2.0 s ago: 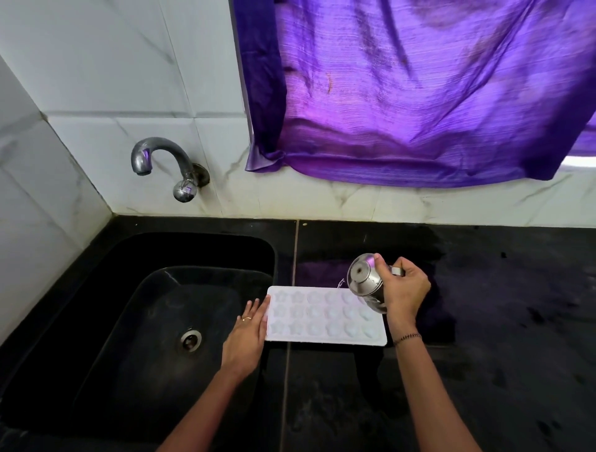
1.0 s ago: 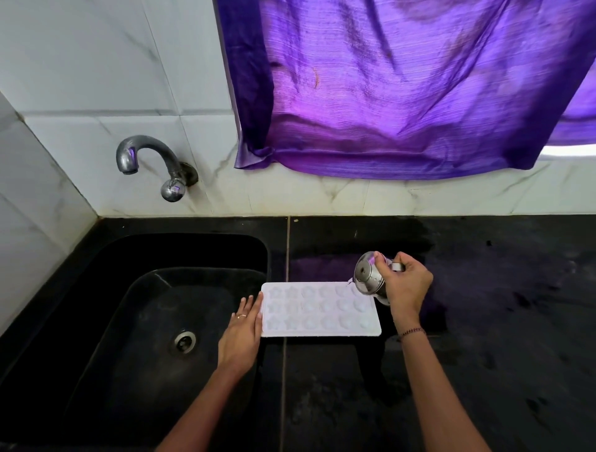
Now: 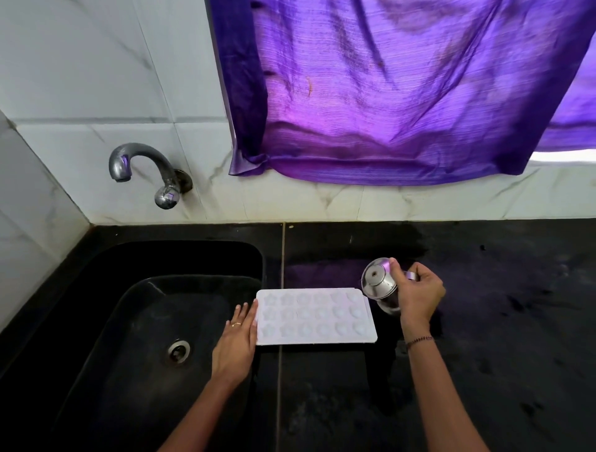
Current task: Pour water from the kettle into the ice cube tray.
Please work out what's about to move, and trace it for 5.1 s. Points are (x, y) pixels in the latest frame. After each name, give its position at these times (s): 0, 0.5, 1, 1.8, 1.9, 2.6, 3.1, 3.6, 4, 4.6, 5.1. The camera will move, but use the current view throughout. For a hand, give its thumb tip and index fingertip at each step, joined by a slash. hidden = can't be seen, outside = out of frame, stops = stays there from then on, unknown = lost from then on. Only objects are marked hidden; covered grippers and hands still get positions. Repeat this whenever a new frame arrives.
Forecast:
small steel kettle: (384, 281) (388, 285) (389, 282) (389, 292) (390, 292) (389, 290) (373, 291) (372, 293) (372, 292) (359, 290) (354, 293)
right hand: (393, 260)/(407, 284) (394, 264)/(403, 285) (396, 261)/(407, 285) (393, 268)/(414, 291) (393, 269)/(412, 291) (394, 268)/(414, 292) (376, 269)/(399, 290) (373, 271)/(396, 290) (372, 269)/(398, 290) (362, 266)/(386, 287) (355, 270)/(380, 289)

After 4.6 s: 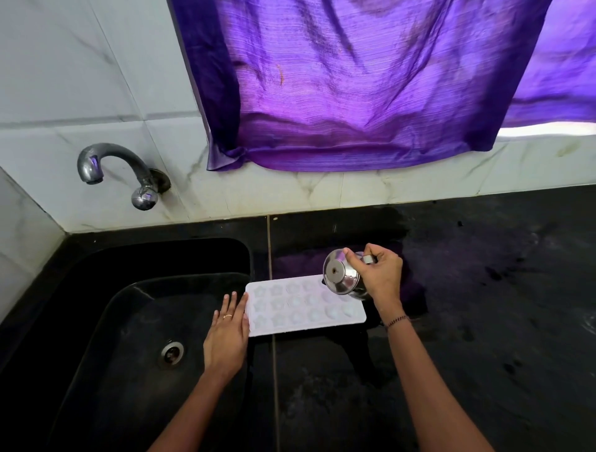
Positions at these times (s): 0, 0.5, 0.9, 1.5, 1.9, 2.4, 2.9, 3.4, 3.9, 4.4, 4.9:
small steel kettle: (346, 273) (340, 276) (340, 276) (330, 275) (325, 278) (323, 280) (324, 279) (320, 275) (303, 274) stops
right hand: (347, 249)/(370, 268) (340, 254)/(365, 270) (338, 256)/(360, 271) (331, 253)/(353, 270) (324, 257)/(349, 273) (319, 258)/(344, 273) (322, 257)/(345, 273) (322, 254)/(344, 273) (299, 252)/(323, 268) stops

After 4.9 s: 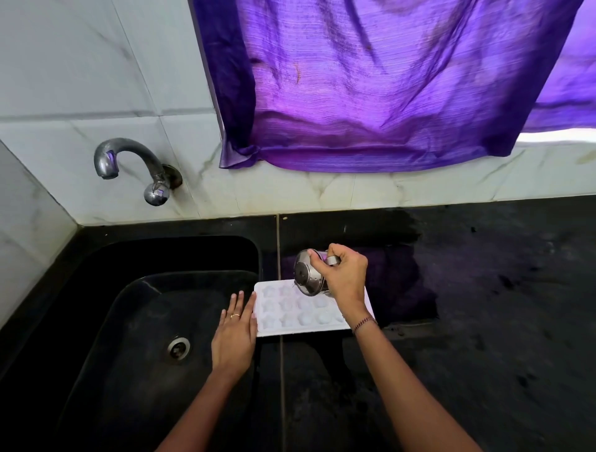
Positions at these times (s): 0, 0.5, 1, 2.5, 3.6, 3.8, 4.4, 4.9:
small steel kettle: (312, 274) (293, 272) (287, 272) (287, 297) (308, 299) stops
right hand: (311, 252)/(335, 267) (290, 249)/(316, 265) (282, 250)/(305, 265) (280, 276)/(307, 287) (306, 273)/(333, 293) (306, 276)/(334, 293) (303, 283)/(328, 294) (308, 277)/(334, 293)

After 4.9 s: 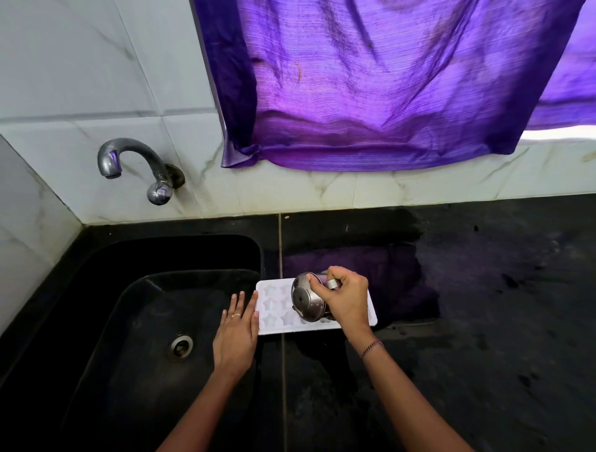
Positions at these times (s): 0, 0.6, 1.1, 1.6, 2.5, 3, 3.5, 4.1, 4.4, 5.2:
small steel kettle: (313, 297) (324, 294) (327, 294) (330, 293) (352, 286) (352, 283) (349, 288) (362, 293) (363, 292) (375, 291)
right hand: (309, 275)/(335, 292) (320, 272)/(346, 289) (322, 277)/(345, 291) (326, 275)/(349, 288) (348, 269)/(373, 285) (347, 266)/(371, 282) (350, 270)/(369, 289) (365, 273)/(385, 297) (364, 277)/(381, 296) (383, 273)/(399, 298)

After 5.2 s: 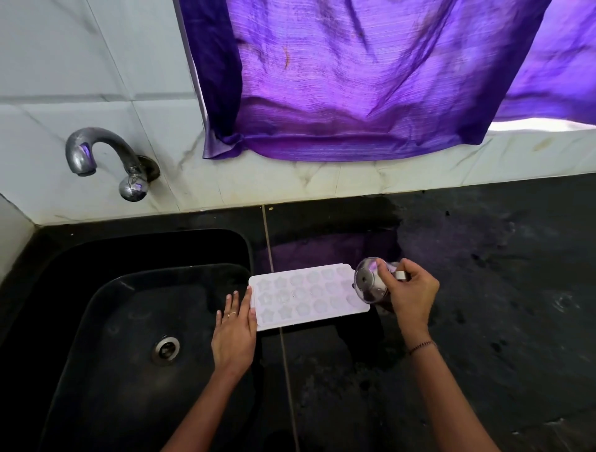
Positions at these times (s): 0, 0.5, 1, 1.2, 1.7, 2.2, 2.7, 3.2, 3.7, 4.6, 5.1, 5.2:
small steel kettle: (373, 281) (387, 284) (382, 282) (382, 281) (381, 280) (361, 288) (305, 290) (295, 263) (296, 238) (292, 237) stops
left hand: (250, 310)/(244, 287) (250, 310)/(245, 287) (250, 310)/(243, 287) (250, 310)/(244, 286) (249, 310)/(244, 287) (247, 299)/(246, 279) (282, 289)/(293, 281) (282, 262)/(282, 247) (283, 236)/(280, 222) (276, 221)/(277, 221) (276, 221)/(269, 218) (272, 222)/(267, 222)
right hand: (379, 263)/(397, 286) (389, 268)/(410, 290) (376, 268)/(397, 283) (377, 266)/(396, 281) (384, 263)/(404, 282) (368, 265)/(388, 290) (322, 264)/(335, 286) (314, 246)/(312, 247) (312, 223)/(305, 218) (305, 220)/(301, 218) (310, 218)/(308, 216) (317, 219)/(315, 217)

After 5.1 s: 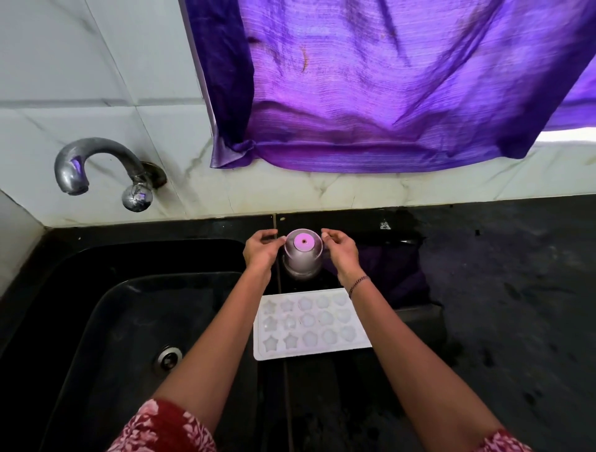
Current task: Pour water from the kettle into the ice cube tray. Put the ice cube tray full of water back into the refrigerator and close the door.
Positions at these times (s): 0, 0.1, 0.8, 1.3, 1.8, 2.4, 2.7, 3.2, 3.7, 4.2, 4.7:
white ice cube tray: (316, 322) (316, 322) (316, 322) (317, 322) (314, 330) (264, 376) (224, 422) outside outside outside hidden
left hand: (286, 238)/(279, 234) (281, 239)/(276, 238) (251, 294)/(252, 290) (255, 331)/(258, 326) (251, 366)/(251, 348) (194, 437)/(189, 423) outside outside outside unknown
right hand: (324, 235)/(322, 232) (331, 237)/(329, 234) (374, 288)/(370, 284) (382, 321)/(380, 321) (374, 329)/(372, 321) (329, 358)/(325, 346) (290, 374)/(285, 363) (237, 441)/(229, 426) outside outside outside

